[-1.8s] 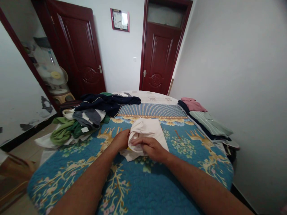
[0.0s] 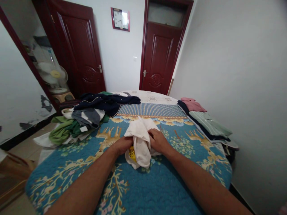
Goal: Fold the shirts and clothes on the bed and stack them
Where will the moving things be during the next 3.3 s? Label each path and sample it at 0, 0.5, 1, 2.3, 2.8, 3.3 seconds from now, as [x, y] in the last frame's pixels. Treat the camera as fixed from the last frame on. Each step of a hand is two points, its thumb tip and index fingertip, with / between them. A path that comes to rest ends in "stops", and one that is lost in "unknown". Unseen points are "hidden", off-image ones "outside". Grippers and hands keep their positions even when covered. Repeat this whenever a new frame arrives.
cream shirt with yellow print: [141, 140] [144, 132] [142, 130] [145, 130] [146, 132] [151, 137]
right hand: [148, 136]/[146, 136] [167, 124]/[164, 124] [167, 125]/[168, 122] [177, 126]/[180, 122] [178, 131]/[178, 127] [177, 132]/[174, 135]

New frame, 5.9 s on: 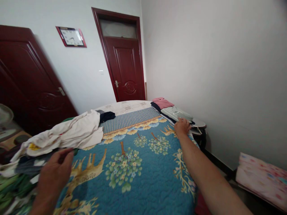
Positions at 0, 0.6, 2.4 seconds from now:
pale green striped shirt: [176, 114] [176, 114] [136, 145]
left hand: [79, 151]/[79, 150] [125, 151]/[126, 152] [127, 150]/[128, 144]
right hand: [179, 123]/[179, 119] [178, 121]/[178, 119] [138, 144]/[133, 140]

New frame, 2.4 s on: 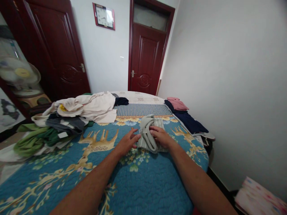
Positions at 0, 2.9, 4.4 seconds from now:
pale green striped shirt: [150, 133] [135, 129] hidden
left hand: [141, 135]/[140, 131] [101, 128]/[100, 122] unknown
right hand: [150, 133]/[145, 129] [169, 125]/[174, 119] [128, 123]/[126, 117]

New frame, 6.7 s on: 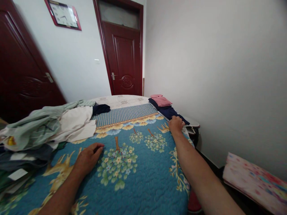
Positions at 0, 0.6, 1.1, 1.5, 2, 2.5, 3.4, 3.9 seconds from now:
pink shirt: [161, 100] [161, 100] [159, 101] [157, 102] [127, 124] [115, 144] [106, 155] [97, 169]
left hand: [103, 147]/[104, 147] [103, 148]/[105, 148] [103, 149]/[103, 149] [103, 147]/[104, 148] [100, 143]/[100, 138] [98, 142]/[100, 144] [93, 148]/[102, 150] [93, 166]/[103, 147]
right hand: [174, 120]/[173, 118] [161, 113]/[160, 109] unknown

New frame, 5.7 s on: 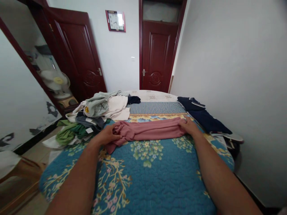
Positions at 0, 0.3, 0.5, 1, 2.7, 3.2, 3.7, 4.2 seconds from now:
pink shirt: [147, 130] [149, 134] [145, 139] [146, 142] hidden [80, 119] stops
navy shirt with red and white stripes: [210, 122] [210, 122] [210, 122] [210, 122] [210, 122] [210, 119] [194, 113] [139, 126]
left hand: [120, 134]/[120, 127] [113, 143]/[118, 140] [110, 141]/[117, 137] [105, 145]/[112, 141] unknown
right hand: [181, 123]/[182, 119] [180, 124]/[179, 124] [177, 128]/[174, 127] [179, 129]/[177, 130] [173, 124]/[171, 121] [205, 126]/[206, 121] [192, 119]/[192, 121] [153, 120]/[149, 120]

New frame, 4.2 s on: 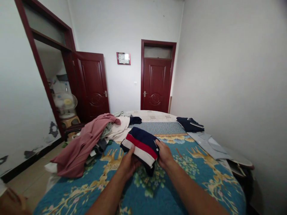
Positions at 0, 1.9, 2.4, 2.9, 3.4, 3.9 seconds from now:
navy shirt with red and white stripes: [141, 148] [143, 159] [140, 161] [150, 156] [146, 158] [146, 156]
left hand: [136, 146]/[138, 147] [128, 151]/[128, 152] [127, 151]/[126, 155] [125, 151]/[124, 155] [124, 151]/[124, 154] [112, 152]/[114, 148]
right hand: [155, 141]/[151, 141] [166, 146]/[164, 141] [154, 158]/[153, 157] [185, 142]/[183, 142] [172, 145]/[172, 145] [195, 139]/[195, 136]

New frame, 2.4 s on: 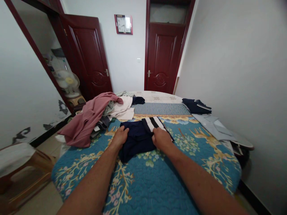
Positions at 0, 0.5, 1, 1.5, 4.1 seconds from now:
navy shirt with red and white stripes: [141, 137] [150, 134] [147, 135] [147, 133] [150, 132]
left hand: [128, 128]/[128, 131] [127, 128]/[125, 131] [126, 128]/[126, 130] [114, 128]/[116, 125] unknown
right hand: [155, 135]/[154, 134] [187, 123]/[186, 122] [174, 125]/[174, 125] [200, 119]/[200, 117] [181, 124]/[179, 128]

